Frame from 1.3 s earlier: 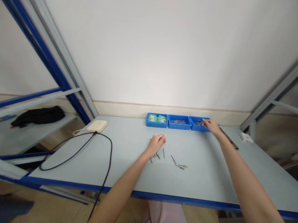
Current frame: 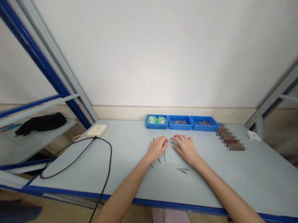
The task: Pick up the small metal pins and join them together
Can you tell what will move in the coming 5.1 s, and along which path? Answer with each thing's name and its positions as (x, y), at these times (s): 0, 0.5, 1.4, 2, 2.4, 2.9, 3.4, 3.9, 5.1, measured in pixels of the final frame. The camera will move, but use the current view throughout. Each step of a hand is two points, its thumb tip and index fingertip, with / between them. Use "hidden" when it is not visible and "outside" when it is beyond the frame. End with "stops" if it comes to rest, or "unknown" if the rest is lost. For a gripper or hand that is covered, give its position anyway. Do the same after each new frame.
small metal pin: (172, 142) (172, 145) (172, 142) (172, 142) (172, 142) (172, 142) (172, 143) (181, 137) hidden
small metal pin: (164, 157) (164, 157) (164, 157) (164, 157) (164, 157) (164, 157) (164, 157) (164, 157) (171, 152)
left hand: (168, 143)/(168, 143) (169, 145)/(169, 146) (169, 142)/(166, 148) (169, 141)/(166, 148) (169, 142)/(167, 147) (170, 142)/(167, 149) (169, 142)/(167, 149) (169, 143)/(167, 145) (170, 151)/(170, 152)
right hand: (175, 145)/(172, 141) (175, 143)/(175, 145) (175, 141)/(175, 147) (175, 141)/(176, 147) (175, 141)/(176, 147) (175, 142)/(176, 148) (175, 143)/(176, 150) (185, 133)/(185, 139) (173, 151)/(174, 152)

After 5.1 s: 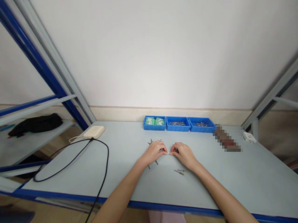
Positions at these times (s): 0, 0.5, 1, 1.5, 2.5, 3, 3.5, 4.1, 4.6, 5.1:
small metal pin: (168, 154) (170, 147) (169, 145) (170, 145) (170, 146) hidden hidden hidden hidden hidden
small metal pin: (182, 170) (182, 170) (182, 170) (182, 170) (182, 170) (182, 170) (179, 165) (168, 146) stops
left hand: (167, 153)/(167, 153) (168, 148)/(168, 150) (167, 144)/(163, 151) (167, 145)/(164, 151) (166, 142)/(165, 149) (162, 138)/(163, 142) (166, 144)/(166, 151) (165, 144)/(165, 147) (166, 144)/(165, 150) (167, 143)/(164, 150)
right hand: (170, 152)/(171, 153) (171, 147)/(172, 148) (172, 144)/(173, 150) (172, 144)/(174, 148) (172, 145)/(174, 150) (200, 124)/(207, 131) (181, 164)/(183, 164) (170, 145)/(171, 147) (171, 142)/(173, 150) (171, 141)/(173, 149)

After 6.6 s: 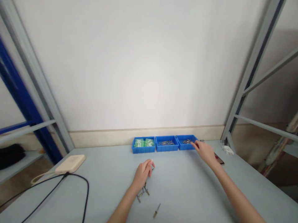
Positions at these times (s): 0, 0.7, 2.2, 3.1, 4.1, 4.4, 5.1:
small metal pin: (157, 211) (157, 201) (160, 168) (159, 168) (160, 167) (159, 169) (184, 138)
left hand: (152, 161)/(154, 168) (154, 163)/(156, 171) (156, 167)/(156, 176) (157, 166)/(154, 176) (157, 165)/(152, 176) (157, 167)/(156, 175) (147, 159)/(150, 169)
right hand: (190, 145)/(193, 150) (163, 195)/(165, 197) (161, 164)/(163, 174) (161, 165)/(164, 173) (161, 165)/(165, 176) (161, 167)/(162, 175) (189, 137)/(191, 144)

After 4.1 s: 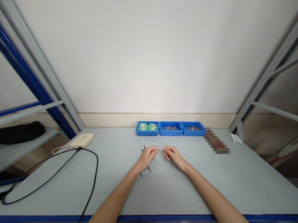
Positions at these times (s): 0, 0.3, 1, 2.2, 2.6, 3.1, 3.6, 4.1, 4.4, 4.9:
small metal pin: (161, 149) (161, 150) (192, 122) hidden hidden hidden hidden hidden hidden hidden
left hand: (158, 147)/(154, 156) (158, 148)/(157, 156) (149, 141)/(152, 150) (156, 148)/(156, 151) (155, 146)/(154, 152) (156, 146)/(155, 151) (155, 144)/(151, 151) stops
right hand: (163, 147)/(166, 157) (163, 149)/(163, 156) (194, 123)/(195, 130) (160, 148)/(160, 149) (161, 145)/(161, 148) (161, 143)/(162, 148) (160, 145)/(161, 152) stops

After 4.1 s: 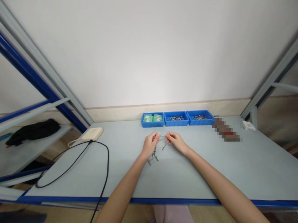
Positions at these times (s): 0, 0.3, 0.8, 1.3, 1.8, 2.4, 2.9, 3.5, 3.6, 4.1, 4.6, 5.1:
small metal pin: (163, 136) (163, 136) (163, 136) (202, 115) hidden hidden hidden hidden hidden hidden hidden hidden
small metal pin: (164, 146) (164, 146) (164, 146) (164, 146) (164, 146) (165, 141) (165, 141) (165, 139) (166, 138) (166, 139) (166, 138) (171, 136)
left hand: (160, 134)/(157, 141) (160, 134)/(158, 142) (160, 134)/(158, 142) (156, 131)/(157, 141) (156, 132)/(157, 141) (164, 140)/(162, 146) (163, 138)/(159, 144) (163, 137)/(161, 144) (163, 137)/(160, 144) (163, 138)/(160, 144) (163, 137)/(160, 144) (157, 132)/(156, 142)
right hand: (165, 135)/(167, 141) (165, 135)/(167, 141) (165, 135)/(167, 141) (202, 110)/(203, 117) (166, 149)/(165, 146) (167, 141)/(168, 142) (167, 140)/(168, 146) (169, 137)/(170, 143) (169, 137)/(170, 144) (168, 137)/(170, 144) (169, 138)/(170, 145) (177, 131)/(179, 136)

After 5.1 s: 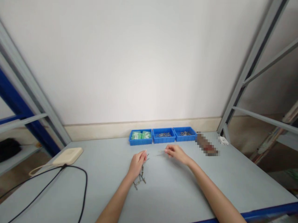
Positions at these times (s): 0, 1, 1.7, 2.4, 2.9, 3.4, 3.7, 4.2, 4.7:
small metal pin: hidden (149, 162) (156, 157) (154, 158) (155, 157) (153, 158) (155, 158) (157, 158) hidden
left hand: (147, 150)/(145, 161) (146, 151)/(146, 158) (154, 156)/(152, 163) (151, 154)/(147, 163) (152, 155)/(149, 162) (152, 155)/(149, 162) (153, 155)/(149, 165) (149, 153)/(148, 165) (139, 147)/(142, 159)
right hand: (166, 148)/(168, 153) (152, 160)/(152, 161) (158, 157)/(159, 162) (157, 159)/(157, 165) (158, 158)/(158, 163) (157, 158)/(158, 162) (158, 157)/(159, 164) (162, 156)/(163, 162) (178, 135)/(182, 140)

